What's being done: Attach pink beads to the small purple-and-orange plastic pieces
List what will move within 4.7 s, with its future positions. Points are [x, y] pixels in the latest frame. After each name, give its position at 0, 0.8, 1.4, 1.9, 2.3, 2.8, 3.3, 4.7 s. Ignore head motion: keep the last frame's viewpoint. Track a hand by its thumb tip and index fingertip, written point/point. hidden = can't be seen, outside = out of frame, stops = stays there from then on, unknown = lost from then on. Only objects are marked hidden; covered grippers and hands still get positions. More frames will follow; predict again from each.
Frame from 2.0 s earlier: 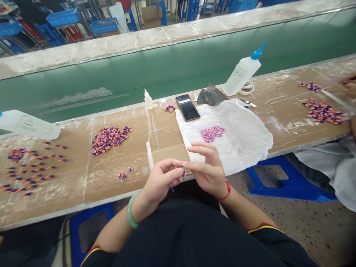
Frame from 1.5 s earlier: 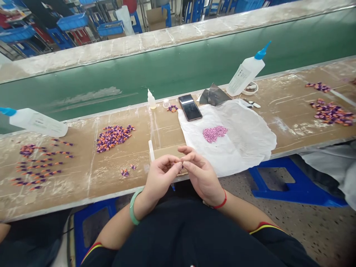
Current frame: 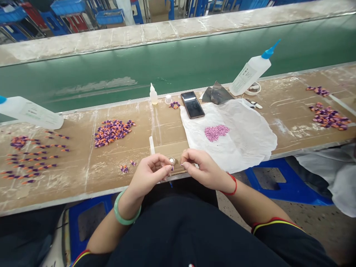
small purple-and-orange plastic piece: [172, 168] [157, 174] [156, 169] [157, 170] [158, 169] [158, 168] [155, 166] [125, 169]
left hand: [177, 167]/[169, 168] [161, 173]/[157, 173] [156, 171]/[156, 170] [157, 172]/[156, 170] [159, 172]/[157, 172] [158, 171]/[156, 171] [159, 168]/[155, 166] [106, 143]/[106, 141]
right hand: [183, 163]/[186, 168] [175, 161]/[177, 164] [160, 164]/[167, 168] [160, 169]/[166, 173] [162, 168]/[166, 175] [162, 167]/[164, 175] [185, 150]/[183, 153] [225, 144]/[222, 144]

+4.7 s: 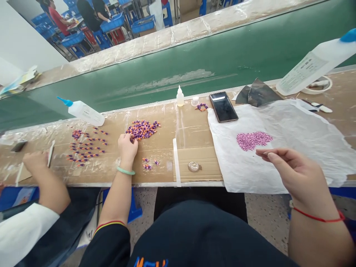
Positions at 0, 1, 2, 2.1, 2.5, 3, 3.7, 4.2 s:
small purple-and-orange plastic piece: [132, 139] [172, 154] [206, 172] [215, 176] [226, 175] [225, 179] hidden hidden
tiny pink bead: hidden hidden [252, 152] [247, 160] [231, 173] [229, 174] [229, 177] [224, 178]
left hand: [134, 140]/[135, 139] [173, 156]/[167, 154] [209, 171]/[201, 172] [220, 174]/[209, 176] [229, 174]/[223, 178] [232, 177]/[223, 181] [221, 180]/[216, 186] [216, 176]/[216, 183]
right hand: [266, 156]/[262, 155] [266, 153]/[264, 153] [252, 153]/[252, 157] [249, 158]/[251, 163] [236, 169]/[237, 179] [234, 172]/[234, 182] [229, 177]/[232, 184] [224, 181]/[227, 184]

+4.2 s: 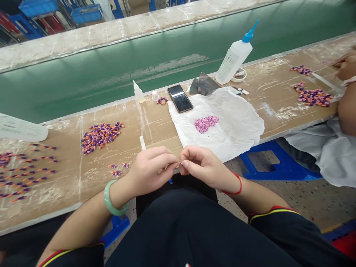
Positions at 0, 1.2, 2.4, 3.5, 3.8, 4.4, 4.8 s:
small purple-and-orange plastic piece: hidden [143, 170] [139, 176] [133, 181] [133, 184] [143, 175] [143, 169]
tiny pink bead: [181, 162] [165, 157] [151, 168] [141, 177] [142, 179] hidden hidden
left hand: [174, 163]/[176, 169] [150, 174]/[148, 171] [144, 180]/[143, 177] [141, 187]/[140, 183] [135, 191]/[139, 182] [141, 178]/[141, 177] [141, 173]/[142, 172]
right hand: [181, 165]/[183, 167] [169, 158]/[171, 163] [148, 168]/[156, 171] [146, 180]/[151, 187] [144, 179]/[147, 186] [143, 176]/[145, 179] [144, 174]/[147, 175]

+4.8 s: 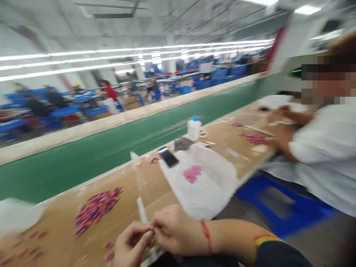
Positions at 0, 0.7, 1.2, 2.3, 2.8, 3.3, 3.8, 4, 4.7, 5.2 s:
small purple-and-orange plastic piece: [151, 230] [119, 253] outside stops
tiny pink bead: hidden hidden hidden hidden hidden [197, 184] [180, 209] [179, 210] [176, 212] [176, 206]
left hand: [149, 235]/[149, 236] outside [100, 241]/[89, 250] [102, 237]/[94, 244] [107, 232]/[99, 236] [126, 226]/[126, 228] [179, 212]/[183, 216] [179, 212]/[182, 220] [174, 214]/[175, 223] [133, 201]/[133, 202]
right hand: [152, 237]/[155, 238] [183, 207]/[180, 213] [208, 181]/[208, 183] [202, 181]/[202, 183] [203, 181]/[202, 184] [199, 184]/[199, 188] [182, 205]/[183, 213] [181, 206]/[182, 216] [180, 211]/[183, 217] [176, 206]/[180, 208]

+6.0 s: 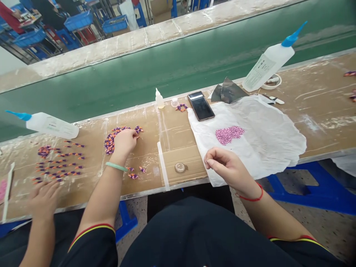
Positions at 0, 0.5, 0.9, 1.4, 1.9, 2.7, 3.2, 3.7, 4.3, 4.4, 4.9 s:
small purple-and-orange plastic piece: [137, 136] [139, 139] [148, 149] [162, 158] [163, 174] [163, 178] [165, 187] [167, 188] [167, 188] [167, 188] [168, 181]
tiny pink bead: hidden hidden hidden hidden hidden [180, 164] [172, 184] [171, 187] [169, 187] [169, 187] [170, 179]
left hand: [136, 138]/[139, 138] [141, 142]/[141, 142] [149, 148]/[147, 147] [162, 158]/[157, 159] [165, 175]/[161, 176] [167, 182]/[163, 180] [165, 193]/[163, 188] [168, 195]/[164, 189] [168, 193]/[163, 190] [168, 193]/[163, 190] [170, 185]/[166, 183]
right hand: [207, 162]/[209, 167] [209, 160]/[211, 165] [207, 162]/[209, 167] [205, 163]/[208, 168] [185, 167]/[190, 170] [182, 167]/[187, 170] [168, 186]/[178, 186] [173, 189]/[179, 193] [171, 186]/[175, 195] [171, 186]/[175, 195] [177, 180]/[178, 186]

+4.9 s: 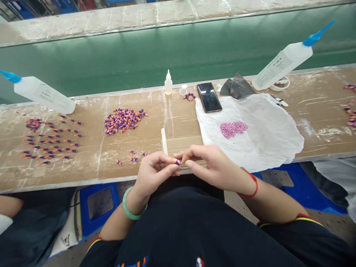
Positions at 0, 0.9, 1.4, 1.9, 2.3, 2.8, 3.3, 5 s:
tiny pink bead: hidden hidden hidden [233, 137] [205, 152] [202, 153] [206, 160] hidden
left hand: [180, 166]/[174, 165] [138, 149]/[136, 146] [143, 148]/[140, 145] [148, 148]/[147, 147] [203, 154]/[204, 157] [198, 155]/[199, 161] [201, 167]/[203, 167] [144, 115]/[146, 119]
right hand: [187, 162]/[188, 168] [235, 137]/[236, 139] [236, 138]/[235, 140] [233, 138]/[234, 141] [209, 152]/[207, 159] [209, 154]/[202, 161] [204, 162]/[208, 167] [208, 146]/[206, 153]

